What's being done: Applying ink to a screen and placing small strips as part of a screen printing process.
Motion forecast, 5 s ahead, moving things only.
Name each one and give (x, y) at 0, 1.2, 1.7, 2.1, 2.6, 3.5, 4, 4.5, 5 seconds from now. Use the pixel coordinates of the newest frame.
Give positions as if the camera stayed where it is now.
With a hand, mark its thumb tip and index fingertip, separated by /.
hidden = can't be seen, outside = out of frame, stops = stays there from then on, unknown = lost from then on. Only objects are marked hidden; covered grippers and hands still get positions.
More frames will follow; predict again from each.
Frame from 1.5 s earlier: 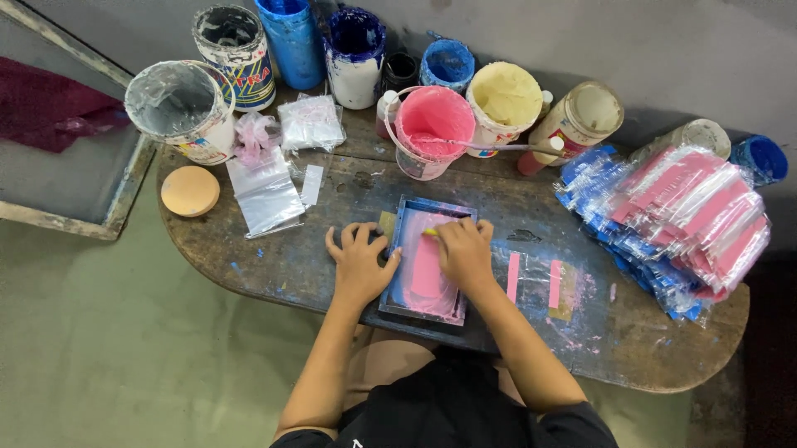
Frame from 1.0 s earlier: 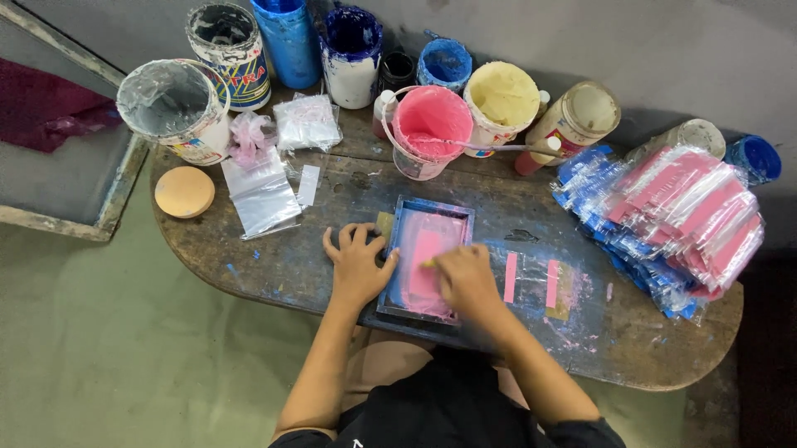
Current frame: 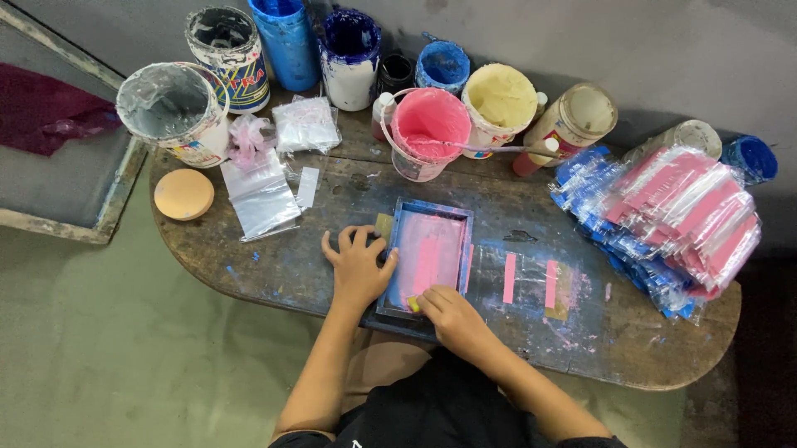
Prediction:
small yellow squeegee: (413, 304) (425, 276) (402, 278) (432, 309) (428, 227) (444, 222) (433, 301) (437, 217) (440, 210)
right hand: (430, 307)/(418, 299) (435, 285)/(423, 279) (415, 282)/(399, 275) (443, 309)/(430, 305) (433, 231)/(427, 227) (452, 224)/(449, 222) (440, 302)/(435, 298) (448, 214)/(432, 207) (488, 219)/(478, 204)

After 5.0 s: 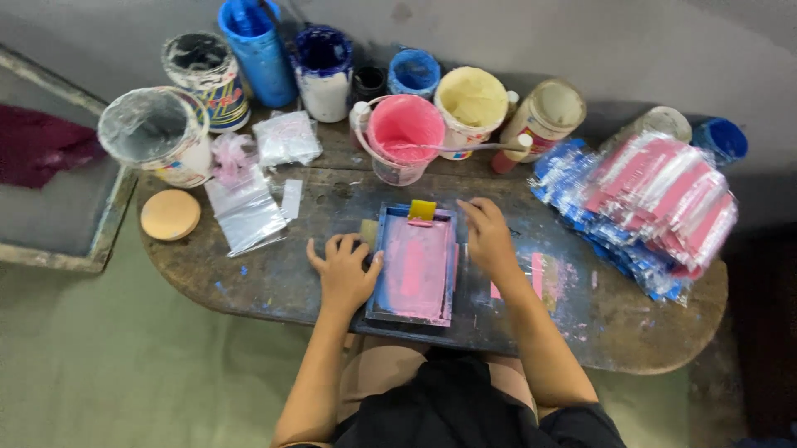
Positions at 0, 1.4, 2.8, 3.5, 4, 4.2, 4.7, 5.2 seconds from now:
small blue screen printing frame: (413, 265) (412, 263) (323, 245) (336, 247) stops
clear plastic strip with pink stripes: (526, 274) (526, 274) (526, 274) (526, 274) (526, 274) (526, 274) (528, 270) (662, 259)
left hand: (380, 253)/(367, 253) (380, 252)/(369, 256) (290, 238)/(277, 238) (397, 273)/(398, 271) (404, 275)/(405, 278) (411, 270)/(412, 272) (431, 265)/(430, 264) (580, 227)/(581, 222)
right hand: (470, 216)/(459, 203) (552, 286)/(545, 281) (566, 280)/(559, 274) (540, 284)/(536, 276) (465, 330)/(448, 315) (431, 338)/(415, 326) (463, 281)/(479, 282) (633, 281)/(659, 255)

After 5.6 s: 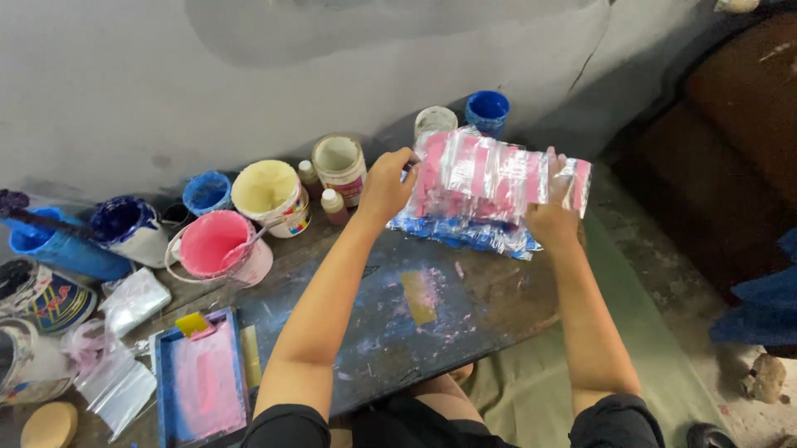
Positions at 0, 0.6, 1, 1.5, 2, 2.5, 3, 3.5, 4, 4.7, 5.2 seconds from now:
clear plastic strip with pink stripes: (501, 172) (466, 172) stops
clear unprinted plastic strip: hidden hidden hidden hidden hidden (106, 404) (93, 424) outside (212, 349) (324, 320) (332, 315)
left hand: (418, 169)/(416, 166) (391, 177)/(397, 156) (387, 268)/(390, 248) (255, 386)/(256, 367) (128, 420)/(108, 408) (111, 426)/(101, 417) (132, 412)/(62, 423) (137, 404)/(134, 402) (159, 395)/(151, 375) (317, 356)/(298, 330) (323, 358)/(296, 326)
right hand: (536, 207)/(551, 156) (551, 238)/(558, 215) (477, 290)/(470, 270) (315, 368)/(292, 362) (184, 397)/(164, 397) (130, 392)/(103, 378) (107, 403)/(75, 416) outside (305, 327)/(289, 318) (386, 323)/(377, 307) (391, 317)/(387, 294)

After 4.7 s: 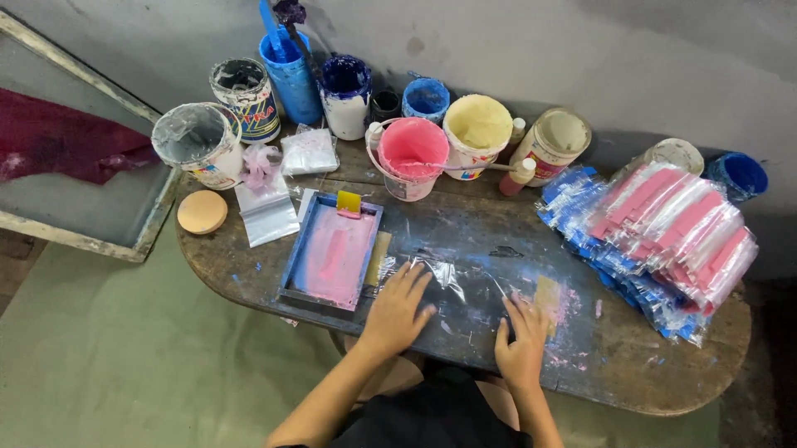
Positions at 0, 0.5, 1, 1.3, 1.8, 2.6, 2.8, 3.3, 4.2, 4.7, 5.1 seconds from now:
small blue screen printing frame: (333, 251) (333, 251) (333, 251) (333, 251) (333, 251) (334, 252) (335, 253) (366, 255) (512, 300) (523, 306) (533, 307)
left hand: (434, 307)/(429, 273) (431, 309)/(421, 266) (426, 304)/(417, 262) (422, 297)/(415, 260) (377, 277)/(367, 240) (277, 285)/(281, 267) (282, 286)/(285, 268) (317, 297)/(319, 271) (465, 339)/(471, 310) (480, 345)/(483, 314) (488, 346)/(491, 316)
right hand: (504, 319)/(504, 299) (508, 315)/(514, 292) (511, 314)/(517, 292) (512, 314)/(520, 294) (485, 308)/(483, 289) (372, 305)/(367, 287) (372, 301)/(371, 284) (403, 299)/(406, 288) (544, 355)/(549, 341) (557, 358)/(561, 344) (566, 361)/(571, 346)

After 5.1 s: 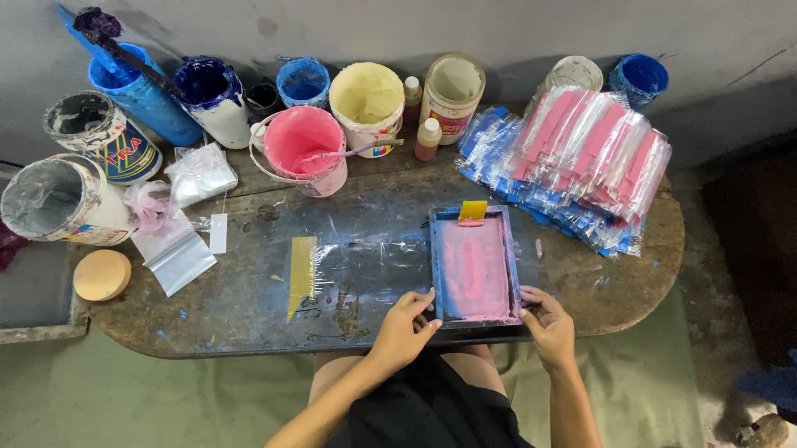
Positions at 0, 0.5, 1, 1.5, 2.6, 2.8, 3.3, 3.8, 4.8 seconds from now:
small blue screen printing frame: (476, 268) (461, 269) stops
small yellow squeegee: (473, 212) (473, 212) (473, 212) (473, 212) (450, 224) (440, 244) (440, 264) (450, 265) (431, 231)
left hand: (438, 323)/(435, 290) (426, 324)/(422, 292) (423, 322)/(419, 291) (423, 322)/(415, 287) (431, 294)/(421, 246) stops
right hand: (520, 310)/(522, 294) (506, 308)/(506, 292) (505, 308)/(505, 294) (505, 308)/(508, 292) (468, 226)/(461, 227) (464, 249)/(460, 249) (467, 268)/(460, 267) (473, 271)/(468, 269) (464, 236)/(454, 234)

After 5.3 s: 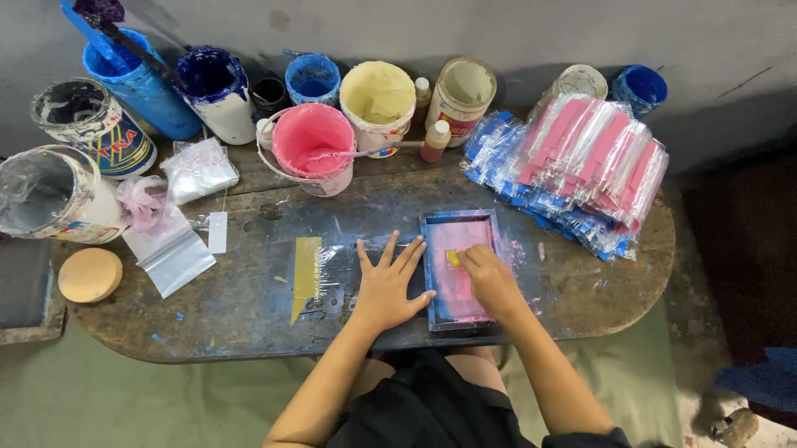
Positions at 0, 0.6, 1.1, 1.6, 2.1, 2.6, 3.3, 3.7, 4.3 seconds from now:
small yellow squeegee: (453, 258) (471, 282) (469, 250) (471, 305) (450, 224) (455, 301) (454, 218) stops
left hand: (435, 292)/(424, 245) (434, 292)/(424, 245) (432, 290)/(422, 244) (432, 288)/(421, 244) (432, 289)/(421, 244) (432, 288)/(421, 244) (431, 289)/(421, 245) (433, 289)/(422, 244) (415, 272)/(415, 242)
right hand: (470, 263)/(456, 257) (486, 285)/(473, 283) (487, 254)/(470, 249) (484, 305)/(471, 305) (458, 224)/(449, 226) (467, 304)/(453, 300) (460, 211)/(453, 209) (476, 222)/(475, 202) (477, 314)/(474, 301)

